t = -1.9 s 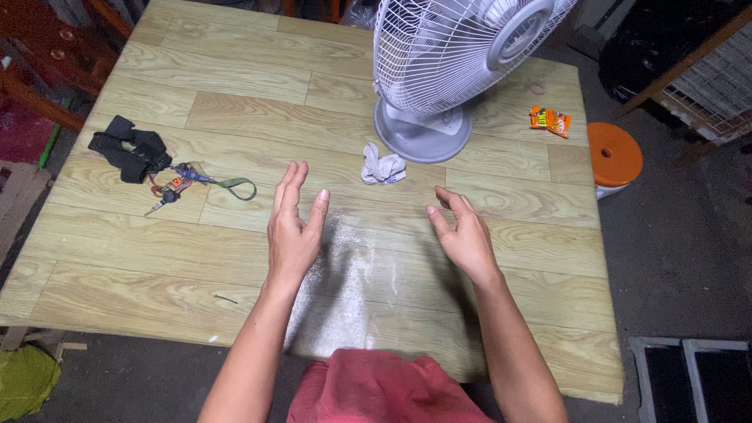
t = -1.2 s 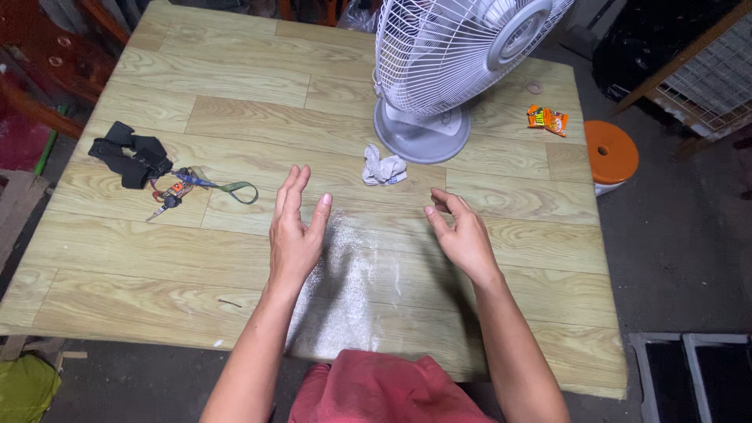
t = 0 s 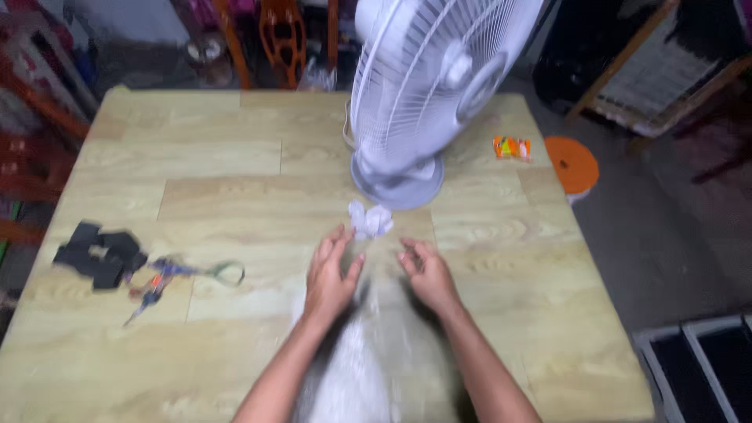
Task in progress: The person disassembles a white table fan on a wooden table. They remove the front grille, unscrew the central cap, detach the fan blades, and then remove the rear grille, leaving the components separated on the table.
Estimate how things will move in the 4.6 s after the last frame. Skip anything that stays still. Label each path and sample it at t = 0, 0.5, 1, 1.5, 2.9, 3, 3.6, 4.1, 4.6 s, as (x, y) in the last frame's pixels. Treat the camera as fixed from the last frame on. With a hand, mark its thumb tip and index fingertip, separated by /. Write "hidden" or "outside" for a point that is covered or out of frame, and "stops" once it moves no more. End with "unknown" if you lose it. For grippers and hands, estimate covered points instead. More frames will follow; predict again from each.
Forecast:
white table fan: (417, 106) (416, 98) (417, 107) (398, 150) (321, 297) (326, 296) (351, 282) (318, 299) (288, 294)
white front fan grille: (458, 76) (457, 73) (461, 88) (415, 143) (334, 254) (339, 256) (361, 241) (340, 255) (304, 254)
crumpled white cloth: (370, 220) (380, 222) (345, 221) hidden hidden hidden hidden hidden hidden
white central fan cap: (458, 68) (450, 96) (453, 113) (407, 167) hidden hidden hidden hidden hidden
gray three-blade fan rotor: (429, 71) (422, 94) (424, 108) (387, 159) hidden hidden hidden hidden (335, 229)
left hand: (361, 258)/(352, 229) (378, 223)/(365, 191) (347, 226)/(317, 180) (307, 265)/(265, 198) (179, 206)/(116, 177) (163, 190)/(128, 172) (154, 170)/(146, 162) (159, 145)/(156, 166) (142, 135)/(132, 165)
right hand: (401, 256)/(403, 241) (387, 186)/(393, 173) (377, 161)/(380, 152) (334, 208)/(336, 195) (169, 188)/(149, 123) (166, 192)/(144, 135) (185, 173)/(156, 124) (148, 171)/(122, 115) (232, 145)/(232, 53)

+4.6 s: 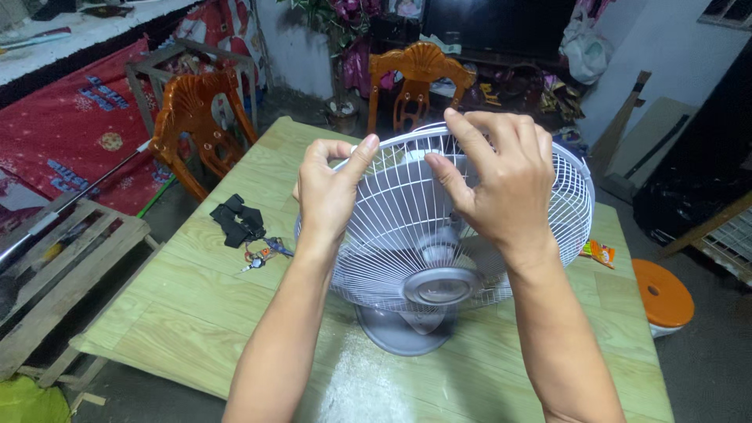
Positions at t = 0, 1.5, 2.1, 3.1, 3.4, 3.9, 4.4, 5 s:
white table fan: (429, 249) (441, 252) (445, 252) (471, 251) (468, 252) (468, 250) (451, 239) (435, 229)
white front fan grille: (442, 231) (449, 234) (451, 237) (469, 234) (466, 235) (464, 233) (438, 226) (421, 211)
left hand: (374, 144)/(354, 159) (368, 147)/(347, 167) (374, 148)/(355, 169) (592, 207)/(570, 131) (593, 212)/(572, 138) (589, 208)/(569, 132) (558, 213)/(566, 163) (540, 267)/(570, 242)
right hand: (429, 159)/(451, 117) (430, 152)/(448, 119) (435, 154)/(454, 122) (600, 114)/(600, 166) (629, 102)/(600, 167) (666, 117)/(615, 148) (600, 222)/(580, 221) (560, 258)/(549, 248)

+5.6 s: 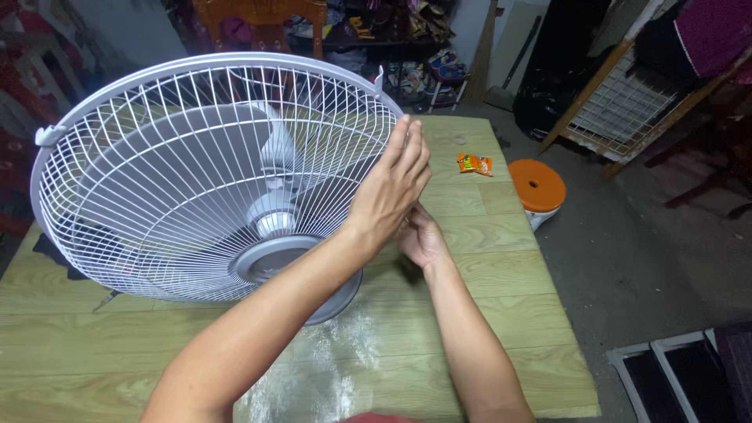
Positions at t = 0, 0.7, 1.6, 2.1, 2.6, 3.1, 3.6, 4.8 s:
white table fan: (268, 200) (263, 195) (266, 199) (266, 197) (256, 207) (162, 262) (108, 255) (103, 250)
white front fan grille: (241, 194) (234, 184) (237, 189) (240, 189) (238, 196) (165, 236) (133, 238) (131, 244)
left hand: (408, 191)/(416, 148) (415, 187)/(418, 152) (309, 183)/(259, 136) (315, 190)/(262, 137) (315, 193)/(262, 140) (121, 203)/(36, 165) outside (20, 196)/(15, 183)
right hand: (406, 209)/(399, 189) (407, 205)/(396, 190) (410, 203)/(398, 203) (412, 205)/(400, 207) (433, 160)/(435, 142) (116, 144)/(94, 109) outside (9, 167)/(12, 161)

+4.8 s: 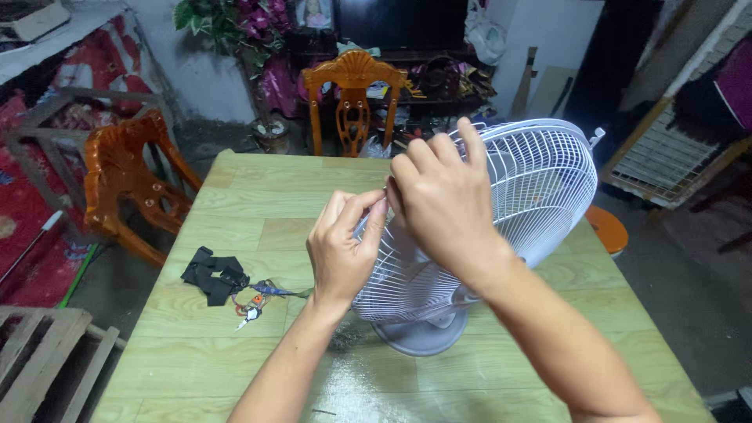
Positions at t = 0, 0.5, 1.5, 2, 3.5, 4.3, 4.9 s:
white table fan: (452, 241) (497, 226) (519, 227) (509, 239) (466, 244) (443, 235) (446, 238)
white front fan grille: (482, 235) (515, 225) (531, 225) (516, 236) (490, 234) (480, 216) (476, 216)
left hand: (382, 204)/(380, 194) (416, 204)/(417, 195) (416, 211)/(419, 205) (422, 205)/(421, 197) (326, 236)/(330, 231) (330, 282)/(329, 290) (318, 270)/(322, 283)
right hand: (389, 182)/(403, 177) (432, 170)/(445, 176) (443, 182)/(458, 176) (428, 212)/(439, 183) (353, 247)/(363, 213) (341, 281)/(339, 248) (387, 223)/(396, 194)

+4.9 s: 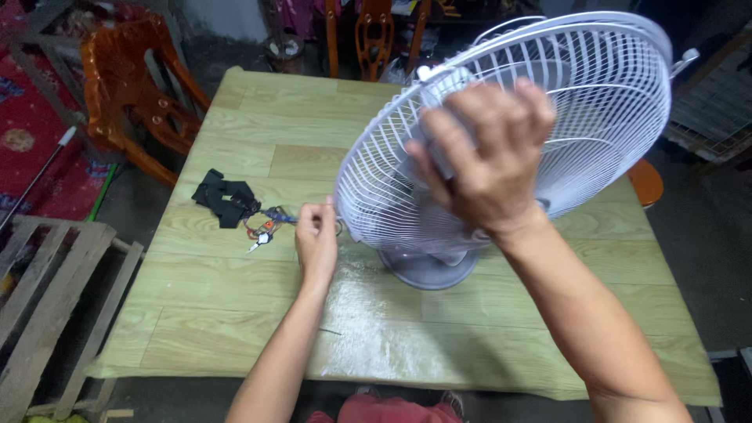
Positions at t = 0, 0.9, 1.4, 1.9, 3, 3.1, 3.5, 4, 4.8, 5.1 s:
white table fan: (476, 165) (483, 177) (488, 153) stops
white front fan grille: (505, 153) (463, 184) (453, 187) (473, 199) (606, 226) (623, 240) (602, 257) (591, 270) (597, 276) (597, 276)
left hand: (328, 199)/(331, 214) (297, 194)/(313, 210) (309, 202)/(324, 210) (287, 193)/(309, 184) (499, 283)/(475, 267) (527, 293)/(505, 275) (566, 315)/(566, 302) (549, 318)/(556, 316) (557, 265)/(560, 258) (509, 226)/(517, 215)
right hand: (409, 143)/(423, 108) (359, 108)/(417, 90) unknown

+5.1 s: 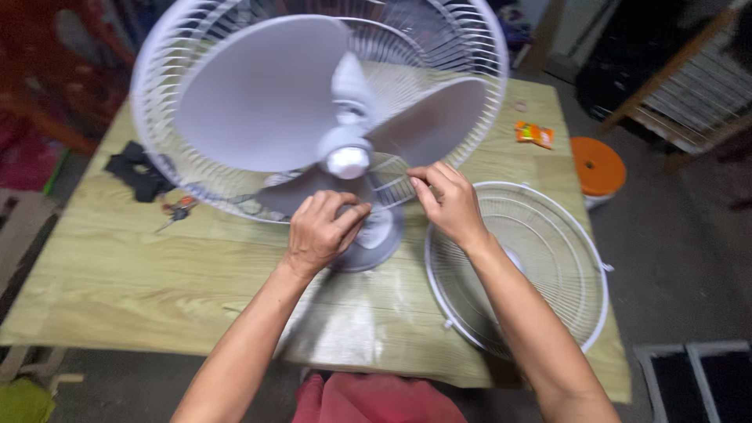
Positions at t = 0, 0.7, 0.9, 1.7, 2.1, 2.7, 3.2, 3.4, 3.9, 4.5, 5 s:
white table fan: (341, 123) (347, 115) (342, 119) (338, 124) (339, 118) (321, 118) (323, 118) (324, 118) (317, 116) (315, 116) (324, 113)
left hand: (364, 218)/(367, 207) (321, 185)/(308, 173) (329, 185)/(318, 165) (323, 178)/(316, 162) (300, 212)/(294, 202) (258, 105)/(226, 37) (257, 107)/(219, 38) (258, 107)/(219, 37) (255, 101)/(221, 32) (253, 102)/(217, 32) (252, 104)/(212, 35)
right hand: (414, 181)/(413, 173) (325, 169)/(355, 144) (323, 171)/(356, 149) (352, 154)/(373, 157) (342, 149)/(374, 154) (340, 152)/(371, 155) (348, 153)/(375, 157) (350, 151)/(375, 157) (343, 147)/(369, 155) (343, 145)/(367, 156) (381, 145)/(375, 164)

